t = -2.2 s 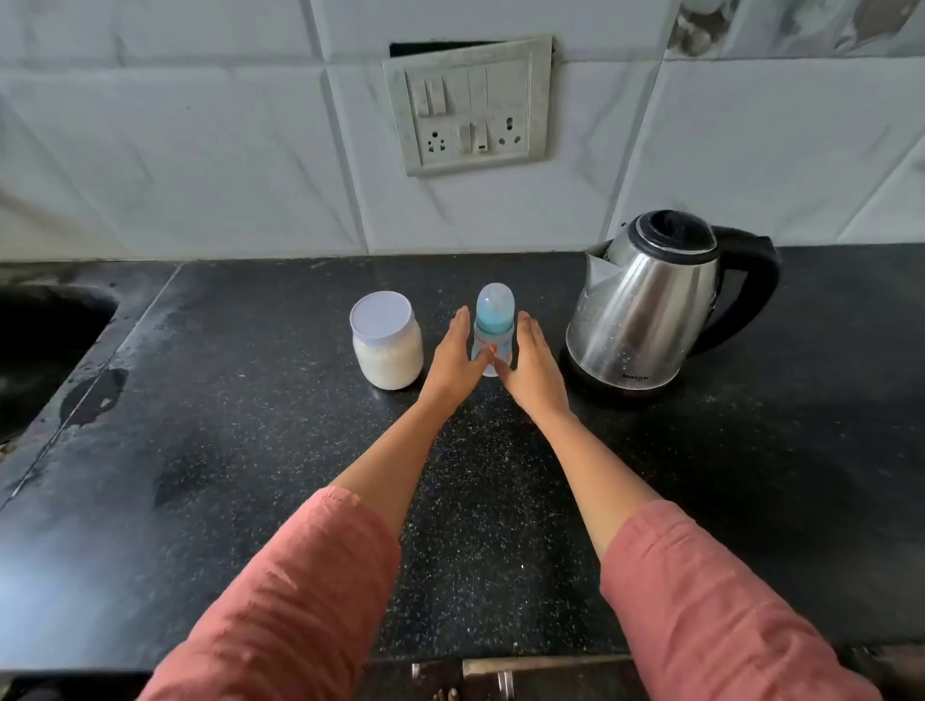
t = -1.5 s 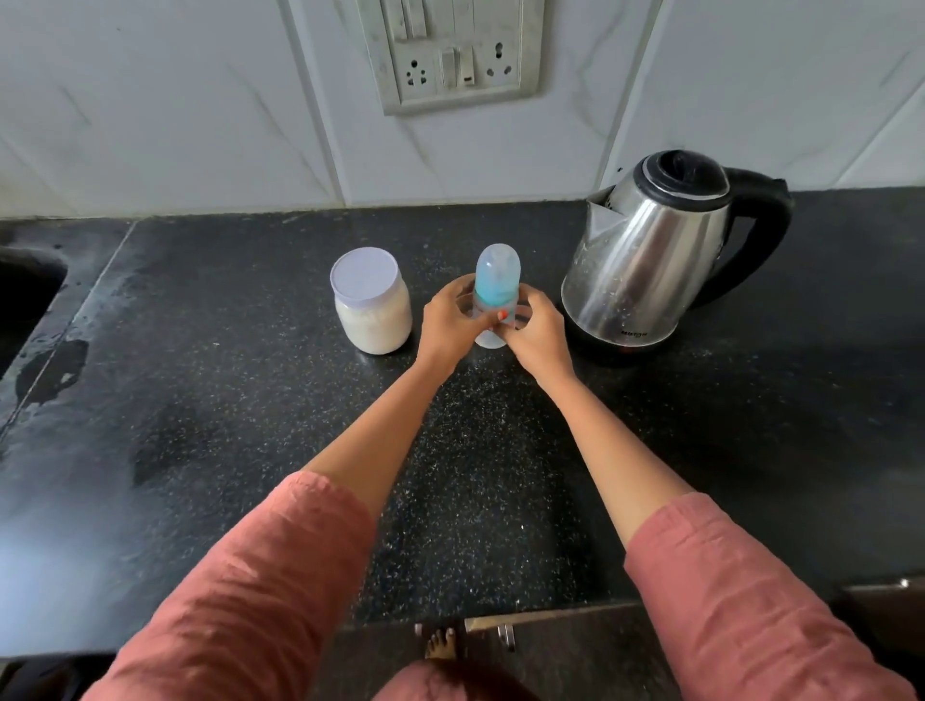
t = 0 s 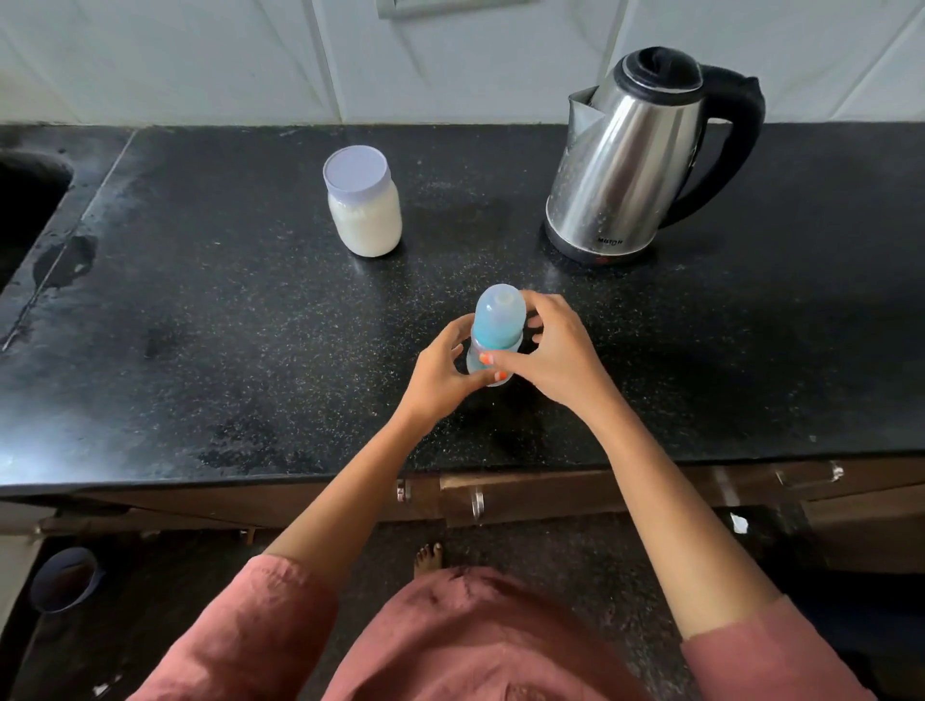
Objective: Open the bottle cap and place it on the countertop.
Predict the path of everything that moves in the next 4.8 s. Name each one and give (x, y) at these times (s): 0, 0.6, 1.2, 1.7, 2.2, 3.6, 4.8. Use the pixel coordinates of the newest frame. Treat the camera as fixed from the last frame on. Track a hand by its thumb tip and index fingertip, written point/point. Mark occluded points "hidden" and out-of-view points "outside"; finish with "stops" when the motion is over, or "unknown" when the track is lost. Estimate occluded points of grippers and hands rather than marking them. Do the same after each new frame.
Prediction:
blue bottle cap with clear dome: (499, 317) (500, 315) (499, 320) (494, 317) (494, 317) (493, 320) (626, 352)
left hand: (505, 373)/(482, 317) (504, 369)/(488, 323) (505, 373)/(491, 324) (508, 372)/(501, 329) (504, 370)/(497, 324) stops
right hand: (484, 357)/(507, 295) (480, 343)/(503, 311) (491, 358)/(485, 310) (485, 339)/(497, 287) (475, 342)/(490, 286) (497, 346)/(474, 293) (613, 367)/(623, 321)

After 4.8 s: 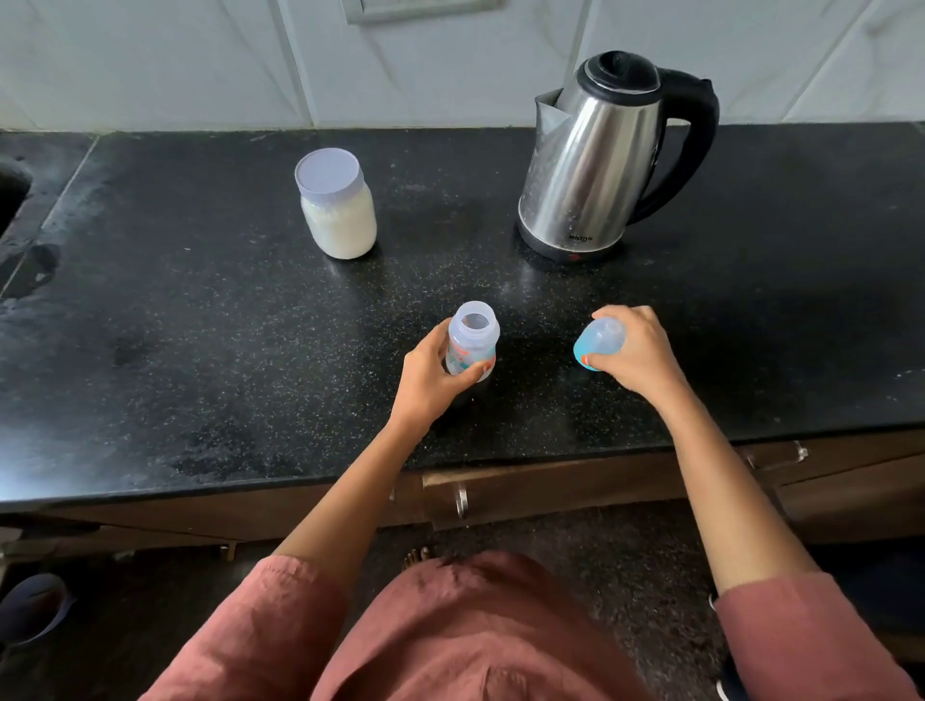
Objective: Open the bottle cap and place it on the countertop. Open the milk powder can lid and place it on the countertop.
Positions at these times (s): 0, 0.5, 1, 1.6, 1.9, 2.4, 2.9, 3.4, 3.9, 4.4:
milk powder jar: (341, 217) (341, 217) (341, 217) (341, 217) (339, 214) (340, 225) (335, 306) (333, 352) (329, 351) (319, 363)
lavender jar lid: (328, 172) (328, 172) (328, 172) (328, 172) (327, 171) (328, 179) (323, 262) (318, 314) (315, 311) (294, 309)
left hand: (485, 365)/(468, 319) (484, 366)/(463, 319) (447, 350)/(417, 312) (337, 234)/(295, 200) (336, 228)/(311, 190) (339, 239)/(313, 194) (330, 329)/(305, 263) (325, 382)/(298, 305) (339, 378)/(302, 305) (375, 362)/(309, 302)
right hand: (587, 358)/(595, 313) (577, 367)/(604, 313) (510, 279)/(508, 266) (356, 232)/(370, 174) (348, 232)/(359, 176) (347, 242)/(357, 183) (340, 329)/(361, 256) (335, 376)/(360, 300) (368, 343)/(369, 278) (285, 328)/(300, 280)

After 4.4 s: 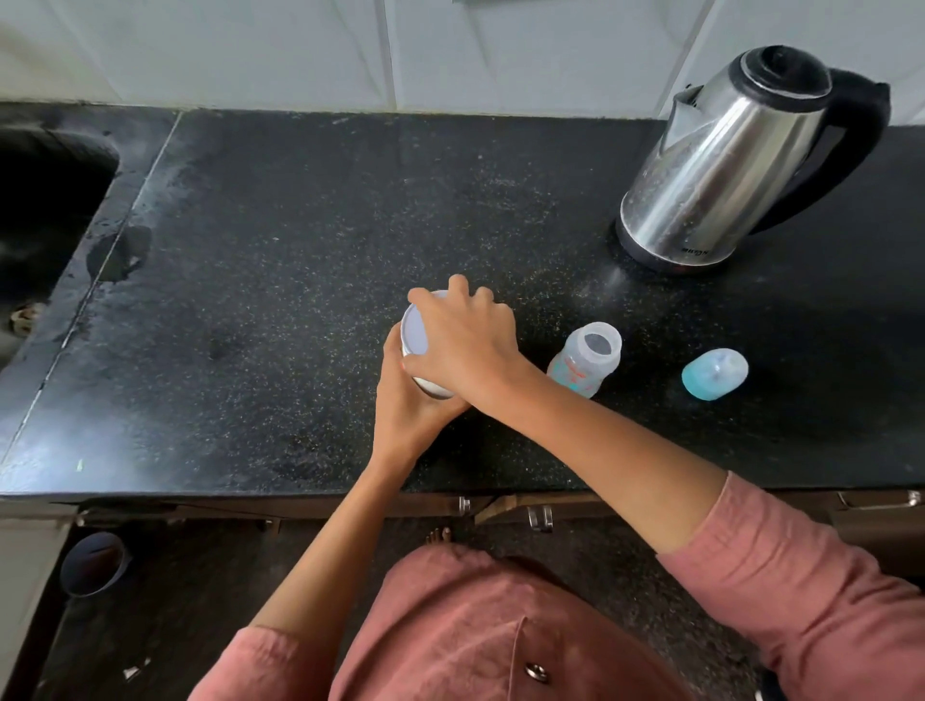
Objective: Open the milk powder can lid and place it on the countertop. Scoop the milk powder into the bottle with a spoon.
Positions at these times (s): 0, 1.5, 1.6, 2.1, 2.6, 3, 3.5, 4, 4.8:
milk powder jar: (432, 379) (444, 369) (446, 362) (447, 351) (446, 351) (445, 351) (445, 352) (442, 354) (433, 358)
lavender jar lid: (423, 327) (434, 328) (439, 313) (443, 247) (429, 280) stops
right hand: (404, 342)/(417, 290) (453, 363)/(386, 314) (449, 346)/(392, 293) (427, 264)/(442, 223) (438, 310)/(439, 258) (453, 279)/(453, 226) (451, 332)/(453, 322) (465, 323)/(455, 314) (439, 332)/(441, 329)

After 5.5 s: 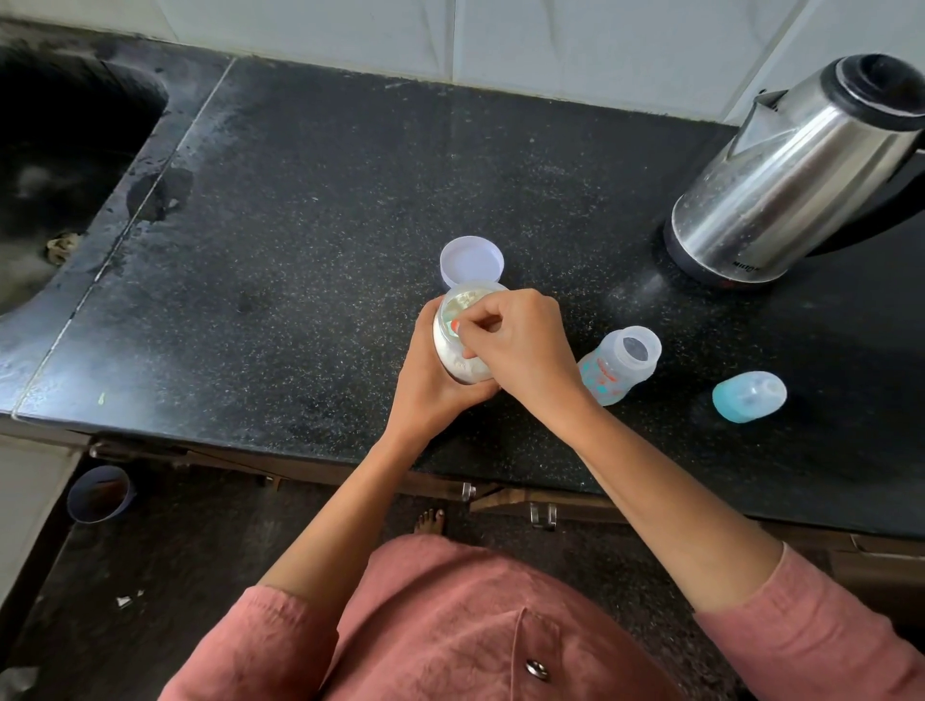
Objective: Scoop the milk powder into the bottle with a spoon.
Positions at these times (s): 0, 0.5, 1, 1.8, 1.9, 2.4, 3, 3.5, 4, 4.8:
clear baby bottle: (619, 364) (619, 364) (619, 364) (619, 364) (619, 364) (619, 364) (619, 364) (619, 364) (619, 364) (675, 379)
mint green measuring spoon: (457, 324) (465, 322) (492, 320) (487, 328) (491, 321) (492, 322) (497, 327) (537, 314) (653, 327) (700, 329)
left hand: (506, 378)/(463, 300) (506, 379)/(463, 301) (507, 379)/(465, 299) (508, 378)/(466, 300) (506, 378)/(464, 300) (510, 378)/(466, 299) (512, 382)/(462, 296) (514, 380)/(436, 300) (595, 386)/(570, 321) (646, 381)/(617, 329)
right hand: (467, 321)/(456, 332) (478, 315)/(468, 318) (520, 318)/(521, 313) (518, 327)/(521, 324) (518, 325)/(521, 323) (526, 325)/(525, 324) (532, 330)/(534, 329) (583, 323)/(582, 324) (704, 340)/(710, 342) (758, 341)/(760, 340)

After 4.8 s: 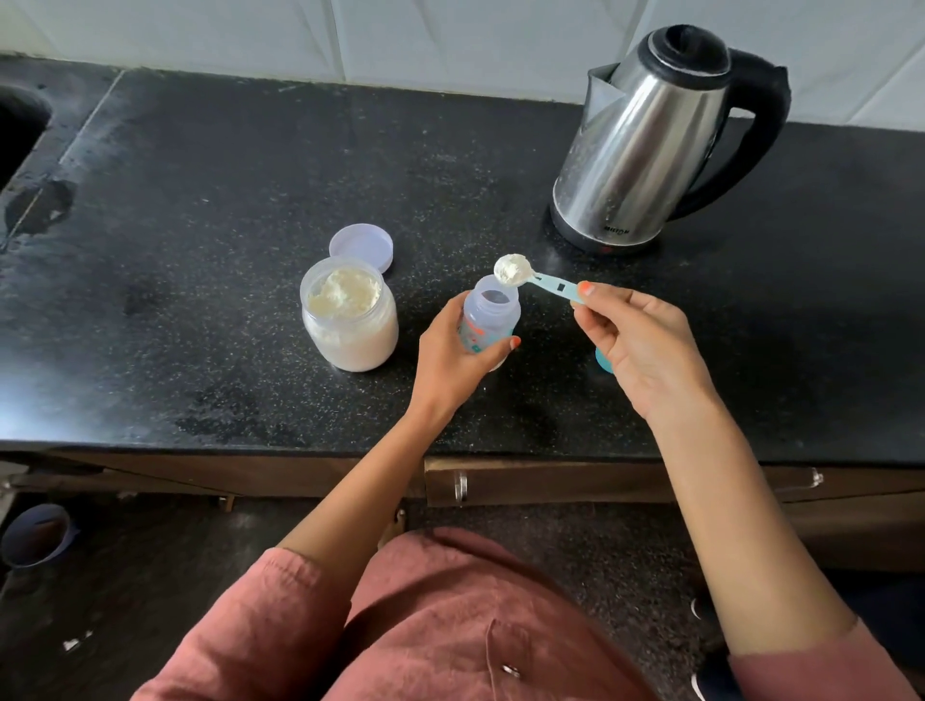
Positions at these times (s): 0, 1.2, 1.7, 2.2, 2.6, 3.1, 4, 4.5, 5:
clear baby bottle: (490, 319) (414, 331) (423, 323) (435, 311) (442, 307) (445, 310) (473, 308) (485, 319) (490, 310)
mint green measuring spoon: (541, 280) (459, 277) (458, 273) (472, 264) (480, 263) (483, 268) (519, 271) (532, 287) (490, 257)
left hand: (513, 339)/(485, 293) (451, 346)/(420, 303) (460, 337)/(431, 293) (474, 323)/(445, 273) (480, 320)/(451, 269) (480, 324)/(453, 279) (499, 328)/(468, 278) (507, 346)/(483, 296) (492, 349)/(455, 281)
right hand: (582, 284)/(583, 282) (496, 266)/(497, 258) (502, 274)/(500, 278) (517, 274)/(517, 279) (525, 271)/(527, 281) (527, 279)/(526, 286) (557, 279)/(561, 276) (563, 297)/(560, 294) (529, 269)/(531, 263)

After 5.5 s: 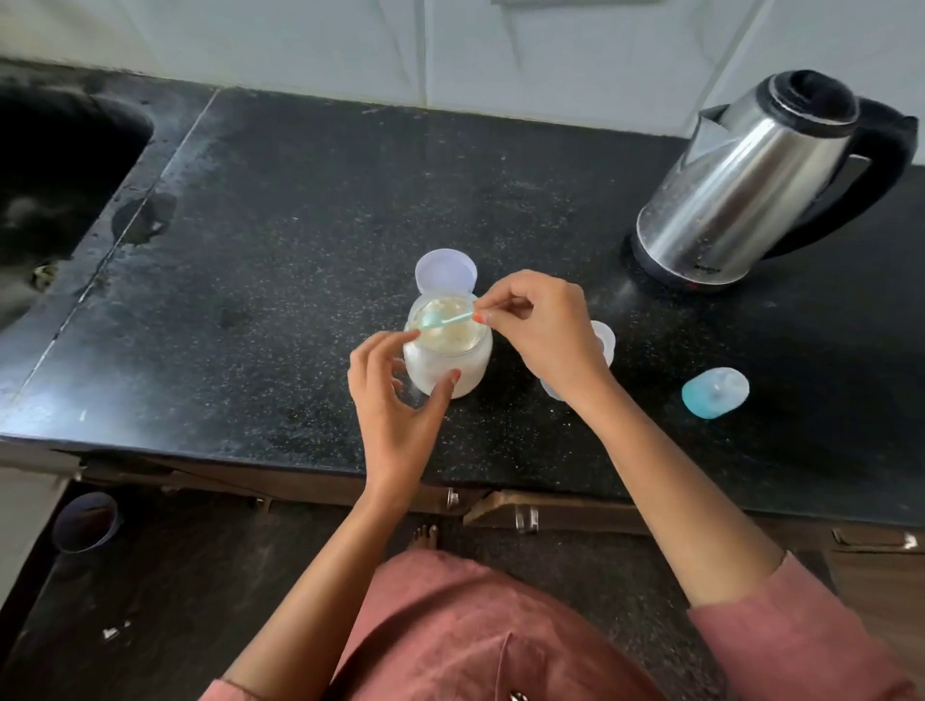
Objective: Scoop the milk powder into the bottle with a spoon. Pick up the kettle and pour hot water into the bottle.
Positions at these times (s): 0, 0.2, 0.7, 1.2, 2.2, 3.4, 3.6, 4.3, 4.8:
clear baby bottle: (597, 347) (597, 347) (597, 347) (597, 347) (597, 347) (647, 198) (644, 194) (635, 188) (630, 181)
left hand: (455, 371)/(418, 332) (472, 370)/(401, 305) (474, 364)/(424, 305) (476, 364)/(420, 298) (604, 375)/(550, 321) (650, 222)/(620, 180) (646, 217)/(615, 176) (637, 212)/(606, 172) (631, 206)/(605, 164)
right hand: (479, 311)/(475, 306) (469, 321)/(461, 322) (476, 312)/(463, 319) (476, 315)/(469, 316) (638, 333)/(624, 318) (922, 117)/(921, 115) outside/(872, 135) (909, 103)/(859, 147) (897, 96)/(874, 142)

